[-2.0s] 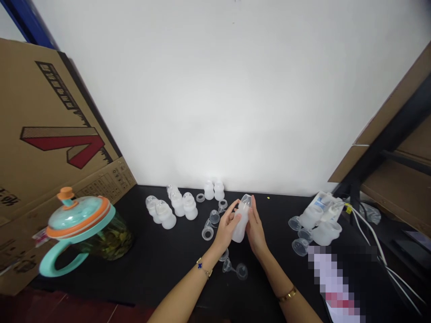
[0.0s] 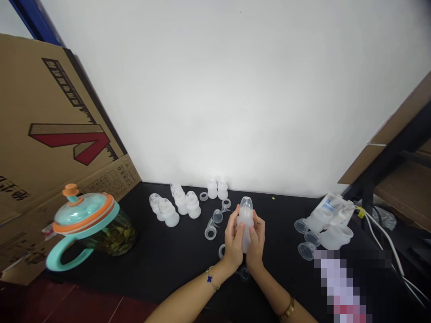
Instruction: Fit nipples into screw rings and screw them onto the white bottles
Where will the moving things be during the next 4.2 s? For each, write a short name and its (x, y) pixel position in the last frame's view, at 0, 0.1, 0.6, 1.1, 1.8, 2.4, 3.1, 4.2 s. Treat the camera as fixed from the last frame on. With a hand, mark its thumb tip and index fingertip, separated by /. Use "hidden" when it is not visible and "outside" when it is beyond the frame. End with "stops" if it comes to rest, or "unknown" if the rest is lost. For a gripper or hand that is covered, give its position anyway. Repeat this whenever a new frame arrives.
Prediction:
left hand: (241, 221)/(238, 207) (241, 221)/(238, 207) (242, 221)/(240, 207) (241, 219)/(237, 205) (244, 219)/(239, 201) (252, 225)/(240, 203) stops

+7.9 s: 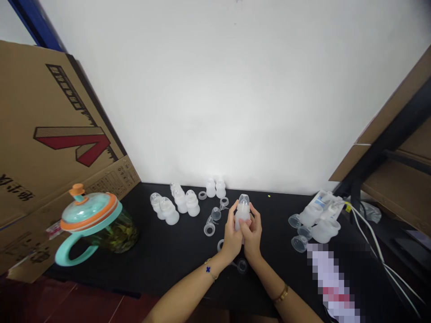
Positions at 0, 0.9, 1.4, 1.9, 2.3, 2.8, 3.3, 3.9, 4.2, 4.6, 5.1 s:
white baby bottle with clear cap: (242, 214) (243, 215) (243, 216) (243, 215) (243, 215) (243, 215) (242, 213) (234, 211) stops
left hand: (247, 219)/(238, 202) (248, 220)/(239, 203) (249, 220)/(239, 204) (248, 220)/(239, 204) (249, 221)/(239, 205) (249, 221)/(239, 206) (247, 218)/(238, 202) (232, 203)/(236, 201) (234, 204)/(233, 196) (231, 203)/(233, 194) (229, 203)/(233, 195)
right hand: (241, 218)/(248, 205) (241, 219)/(249, 208) (241, 219)/(248, 209) (241, 220)/(249, 209) (241, 220)/(249, 210) (241, 220)/(249, 211) (241, 217)/(248, 206) (228, 229)/(242, 197) (229, 232)/(242, 196) (230, 236)/(242, 196) (228, 237)/(240, 197)

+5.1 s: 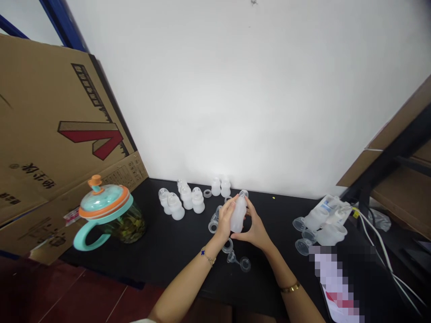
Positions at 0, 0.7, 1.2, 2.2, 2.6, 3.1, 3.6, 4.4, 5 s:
white baby bottle with clear cap: (239, 212) (239, 212) (239, 212) (238, 209) (248, 212) stops
left hand: (235, 201)/(238, 194) (230, 201)/(238, 196) (231, 202)/(238, 197) (241, 206)/(233, 191) (256, 223)/(248, 207) (253, 222)/(247, 204) stops
right hand: (233, 235)/(246, 197) (232, 234)/(245, 198) (233, 235)/(245, 198) (234, 230)/(245, 197) (258, 204)/(255, 195) (256, 206)/(254, 198) (253, 206)/(255, 199) (261, 203)/(251, 199) (258, 205)/(251, 201)

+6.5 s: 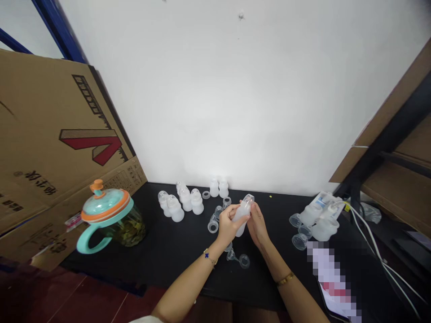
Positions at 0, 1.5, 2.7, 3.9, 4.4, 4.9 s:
white baby bottle with clear cap: (242, 214) (244, 214) (242, 211) (269, 202) (257, 203) (248, 200)
left hand: (249, 217)/(243, 207) (250, 217)/(243, 209) (239, 207)/(238, 202) (244, 208)/(244, 205) (246, 213)/(247, 210) (246, 213)/(247, 211)
right hand: (253, 204)/(246, 200) (254, 203)/(244, 197) (249, 204)/(245, 196) (269, 198)/(277, 191) (256, 202)/(262, 193) (247, 206)/(251, 208)

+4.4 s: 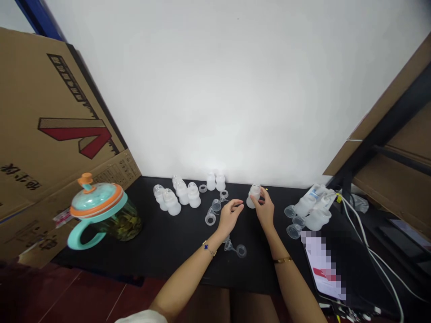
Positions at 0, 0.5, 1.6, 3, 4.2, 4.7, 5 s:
white baby bottle with clear cap: (254, 196) (245, 193) (241, 185) stops
clear plastic bottle cap: (241, 251) (241, 251) (241, 251) (241, 250) (247, 208) (251, 204) (254, 202)
clear silicone nipple: (229, 246) (229, 246) (229, 246) (229, 245) (244, 214) stops
left hand: (243, 205)/(244, 202) (243, 205)/(244, 203) (243, 206)/(245, 203) (232, 195)/(234, 197) (235, 198)/(237, 201) stops
right hand: (253, 195)/(259, 186) (245, 199)/(248, 201) (243, 204)/(240, 195) (239, 261)/(226, 244) (245, 207)/(241, 202) (246, 200)/(245, 201) (248, 200)/(248, 199)

